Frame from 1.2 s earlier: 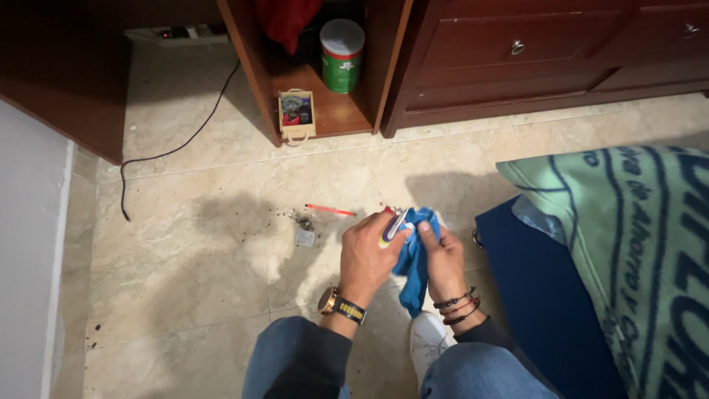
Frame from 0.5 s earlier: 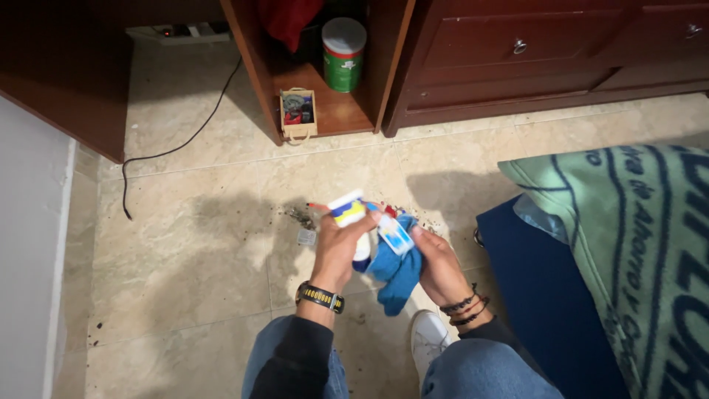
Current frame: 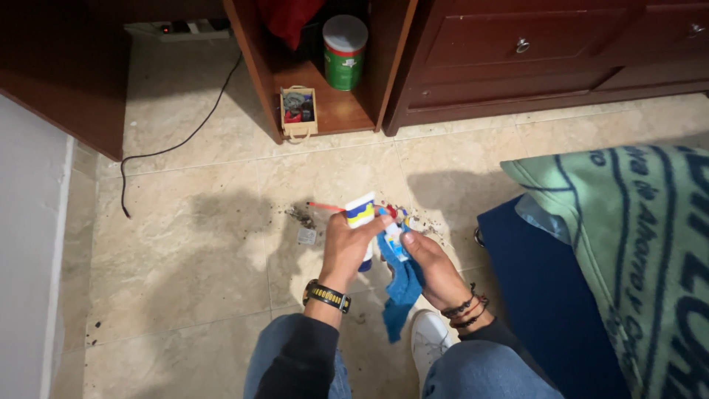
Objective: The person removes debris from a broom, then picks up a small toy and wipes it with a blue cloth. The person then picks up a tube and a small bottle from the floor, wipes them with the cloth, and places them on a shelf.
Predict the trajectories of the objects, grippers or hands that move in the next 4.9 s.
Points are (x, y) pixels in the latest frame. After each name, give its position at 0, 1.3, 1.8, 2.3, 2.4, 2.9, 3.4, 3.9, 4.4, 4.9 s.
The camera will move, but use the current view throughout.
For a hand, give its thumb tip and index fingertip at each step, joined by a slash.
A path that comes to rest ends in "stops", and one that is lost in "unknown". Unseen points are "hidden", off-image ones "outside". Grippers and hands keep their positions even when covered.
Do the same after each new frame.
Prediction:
white tube with blue cap: (362, 229) (343, 218) (368, 206) (541, 97) outside hidden hidden hidden hidden hidden
small white bottle with blue nozzle: (394, 238) (377, 222) (419, 201) outside hidden hidden hidden hidden hidden hidden
blue cloth: (401, 283) (425, 273) (472, 260) outside hidden hidden hidden hidden hidden hidden
left hand: (393, 217)/(382, 211) (372, 203)/(361, 197) (388, 174)/(395, 181) (679, 44)/(661, 37) outside unknown
right hand: (399, 229)/(384, 236) (410, 225)/(404, 220) (415, 217)/(414, 205) outside unknown

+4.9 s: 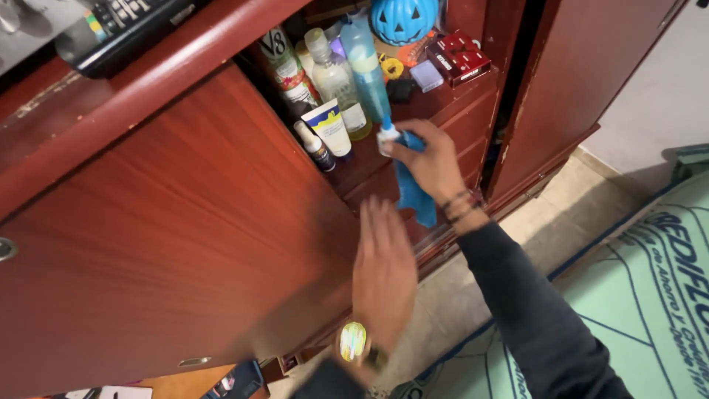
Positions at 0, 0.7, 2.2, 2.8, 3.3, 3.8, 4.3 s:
small white bottle with blue nozzle: (388, 139) (351, 136) hidden hidden hidden hidden hidden
blue cloth: (413, 186) (380, 185) outside outside outside (207, 350) (206, 352)
left hand: (395, 246)/(390, 206) (364, 390)/(364, 372) outside outside outside outside outside
right hand: (384, 148)/(391, 129) (365, 146)/(363, 130) outside outside outside (210, 340)/(212, 335) (203, 381)/(204, 367)

